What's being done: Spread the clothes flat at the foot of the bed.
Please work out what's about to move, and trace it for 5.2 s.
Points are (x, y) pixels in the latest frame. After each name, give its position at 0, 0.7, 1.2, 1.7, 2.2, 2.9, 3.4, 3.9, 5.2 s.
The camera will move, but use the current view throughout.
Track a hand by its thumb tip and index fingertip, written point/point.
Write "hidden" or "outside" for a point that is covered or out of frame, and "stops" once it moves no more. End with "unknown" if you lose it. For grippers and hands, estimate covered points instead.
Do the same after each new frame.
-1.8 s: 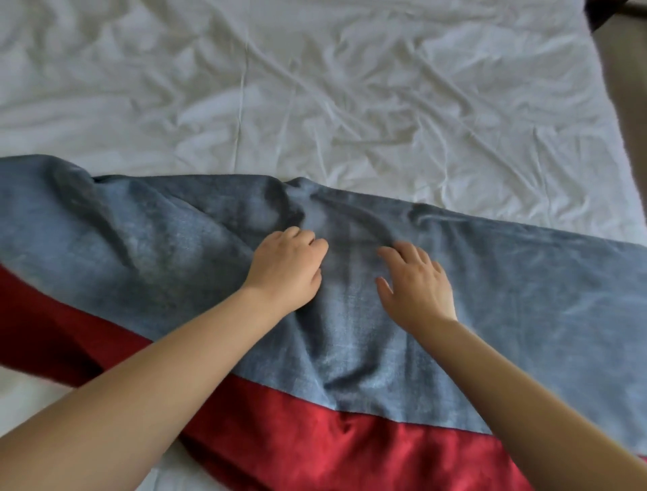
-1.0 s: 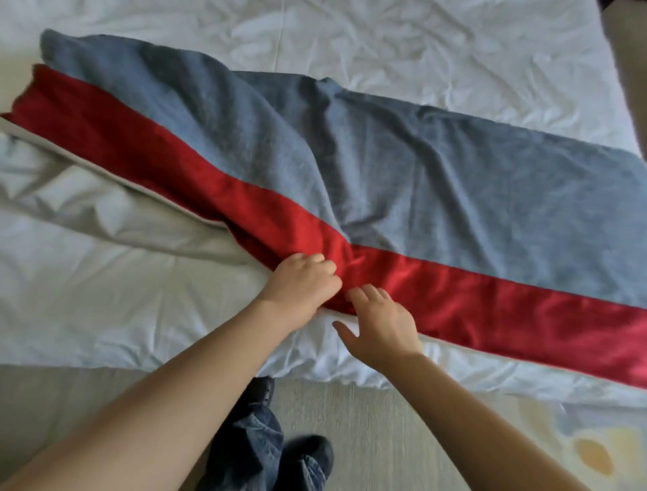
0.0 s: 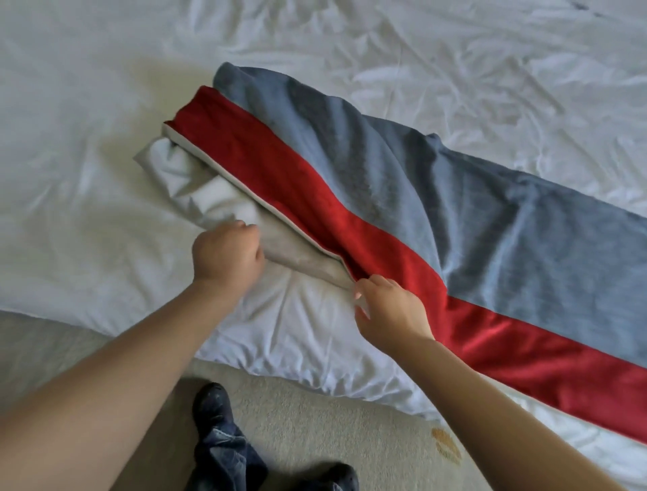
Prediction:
blue-grey bed runner with red stripe: (404, 218) (316, 170) (290, 165) (328, 147) (363, 179) (383, 185) (392, 176) (497, 236) (402, 139)
left hand: (252, 245)/(247, 246) (168, 184)/(177, 179) (108, 130)/(121, 129) (159, 123)/(114, 101) (241, 86)/(239, 66) (329, 159)/(342, 132) (314, 95)/(316, 88) (495, 165)/(501, 174) (227, 127)/(233, 125)
right hand: (358, 302)/(356, 292) (223, 214)/(213, 212) (144, 170)/(141, 168) (238, 130)/(228, 126) (341, 126)/(335, 122) (313, 111)/(306, 84) (370, 72)/(367, 66) (561, 178)/(565, 162) (288, 154)/(283, 154)

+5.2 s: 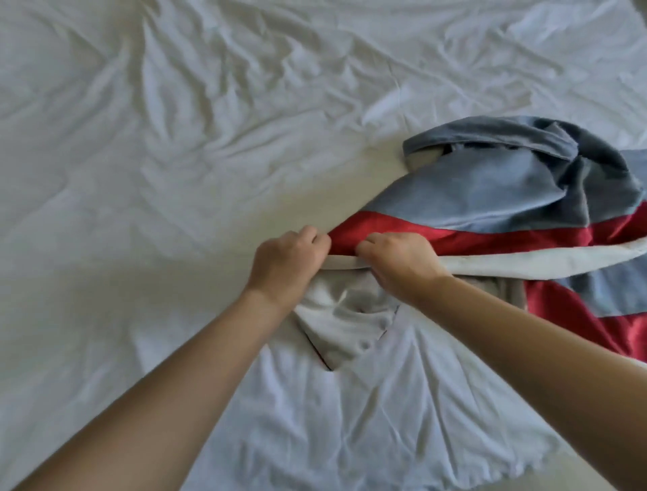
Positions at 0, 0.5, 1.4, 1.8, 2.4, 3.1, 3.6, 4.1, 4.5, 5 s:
blue-grey bed runner with red stripe: (516, 208) (386, 223) (338, 224) (235, 234) (214, 261) (298, 211) (226, 245) (155, 226) (154, 218) (49, 270)
left hand: (297, 261)/(305, 256) (174, 287)/(172, 269) (168, 296)/(173, 295) (26, 278)/(51, 263) outside/(11, 355) (140, 301)/(145, 307) (52, 246)/(60, 242) outside (5, 246)/(15, 231) outside
right hand: (375, 259)/(365, 259) (224, 283)/(235, 279) (202, 277)/(213, 271) (145, 257)/(135, 254) (113, 420)/(118, 402) (216, 254)/(205, 253) (165, 206)/(163, 206) (43, 281)/(55, 279) (75, 227)/(73, 221) outside

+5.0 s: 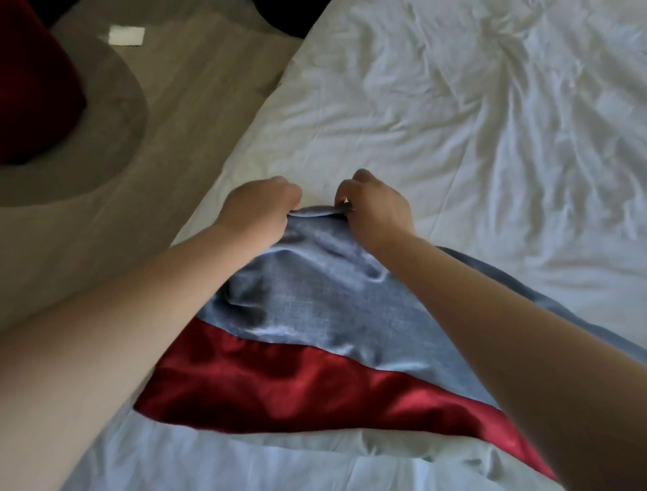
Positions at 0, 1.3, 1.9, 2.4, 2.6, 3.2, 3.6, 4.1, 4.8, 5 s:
blue-grey bed runner with red stripe: (404, 344) (405, 301) (449, 313) (492, 332) (462, 322) (554, 357) (556, 356) (610, 381) (618, 399) (603, 403)
left hand: (275, 203)/(291, 202) (309, 184)/(311, 192) (385, 209)/(395, 197) (389, 194)/(390, 199) (345, 181)/(351, 180) (570, 281)/(569, 286) (536, 259)/(536, 266) (587, 316)/(591, 292) (552, 480)/(542, 452) (502, 461)/(506, 462)
right hand: (352, 206)/(341, 200) (418, 217)/(406, 213) (514, 270)/(509, 245) (548, 271)/(533, 259) (522, 274)/(508, 251) (637, 330)/(630, 323) (617, 321)/(606, 312) outside/(641, 323) outside/(593, 465) outside/(582, 468)

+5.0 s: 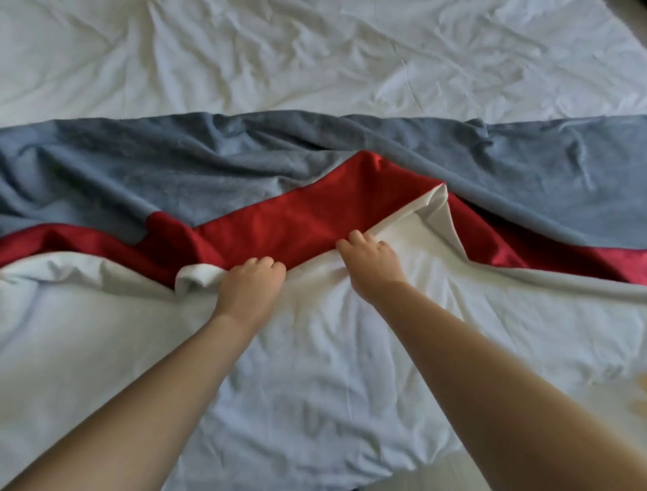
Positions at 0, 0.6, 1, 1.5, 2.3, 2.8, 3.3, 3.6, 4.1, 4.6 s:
blue-grey bed runner with red stripe: (303, 187) (292, 212) (298, 206) (328, 205) (323, 233) (338, 237) (362, 237) (376, 237) (412, 231) (457, 230)
left hand: (264, 281)/(274, 281) (143, 344)/(155, 343) (195, 362)/(191, 346) (333, 314)/(338, 309) (322, 398)/(328, 393) (364, 424)/(359, 419) (421, 392)/(431, 388) (428, 411)/(433, 406) (540, 365)/(544, 362) (587, 361)/(583, 355)
right hand: (357, 262)/(340, 247) (255, 337)/(247, 333) (290, 337)/(274, 326) (419, 304)/(400, 293) (430, 383)/(410, 371) (466, 398)/(436, 383) (539, 361)/(517, 354) (541, 382)/(520, 375) (627, 343)/(614, 342) outside/(633, 332)

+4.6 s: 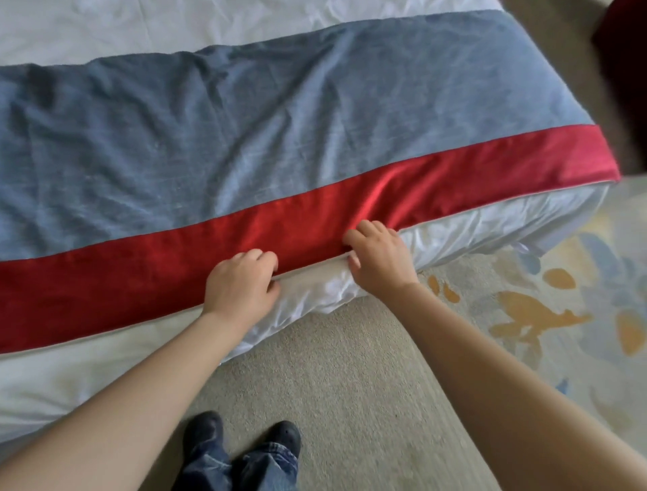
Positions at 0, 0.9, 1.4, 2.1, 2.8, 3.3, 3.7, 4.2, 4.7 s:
blue-grey bed runner with red stripe: (263, 167) (292, 174) (308, 167) (356, 149) (334, 158) (334, 158) (334, 158) (371, 170) (375, 173)
left hand: (272, 277)/(272, 272) (400, 226)/(398, 223) (425, 234)/(423, 234) (494, 213)/(495, 211) (571, 156)/(541, 134) (522, 56)/(488, 45) (444, 23)/(416, 21) (411, 10)/(396, 12) (397, 27)/(389, 30)
right hand: (357, 252)/(349, 244) (442, 212)/(433, 203) (478, 218)/(474, 218) (567, 190)/(557, 186) (606, 153)/(602, 130) (526, 63)/(525, 43) (460, 33)/(459, 18) (434, 21)/(430, 21) (428, 22)/(427, 22)

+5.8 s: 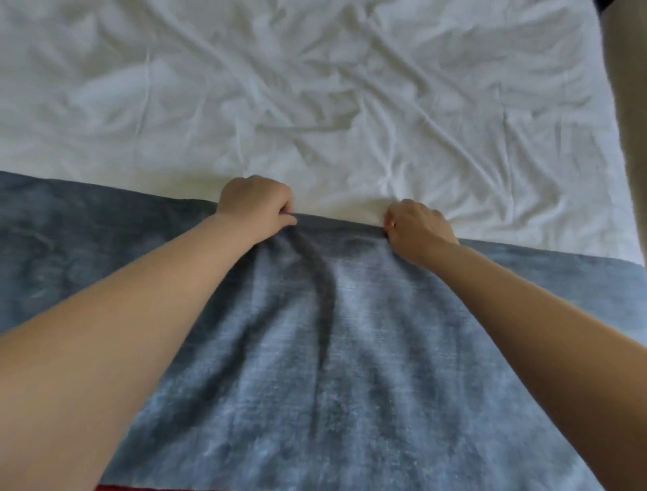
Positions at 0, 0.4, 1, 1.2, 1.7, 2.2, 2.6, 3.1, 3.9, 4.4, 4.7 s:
blue-grey bed runner with red stripe: (293, 344) (239, 341) (182, 338) (167, 342) (106, 333) (55, 335) (17, 328) outside outside outside outside
left hand: (299, 215)/(286, 213) (181, 207)/(175, 208) (100, 188)/(88, 194) (96, 185)/(74, 194) (26, 174)/(26, 174) outside outside outside outside outside outside
right hand: (393, 220)/(393, 227) (284, 213)/(296, 218) (247, 206)/(257, 209) (241, 204)/(250, 209) (170, 200)/(176, 204) (150, 194)/(158, 184) (58, 180)/(71, 179) outside outside (19, 151)/(31, 157) outside

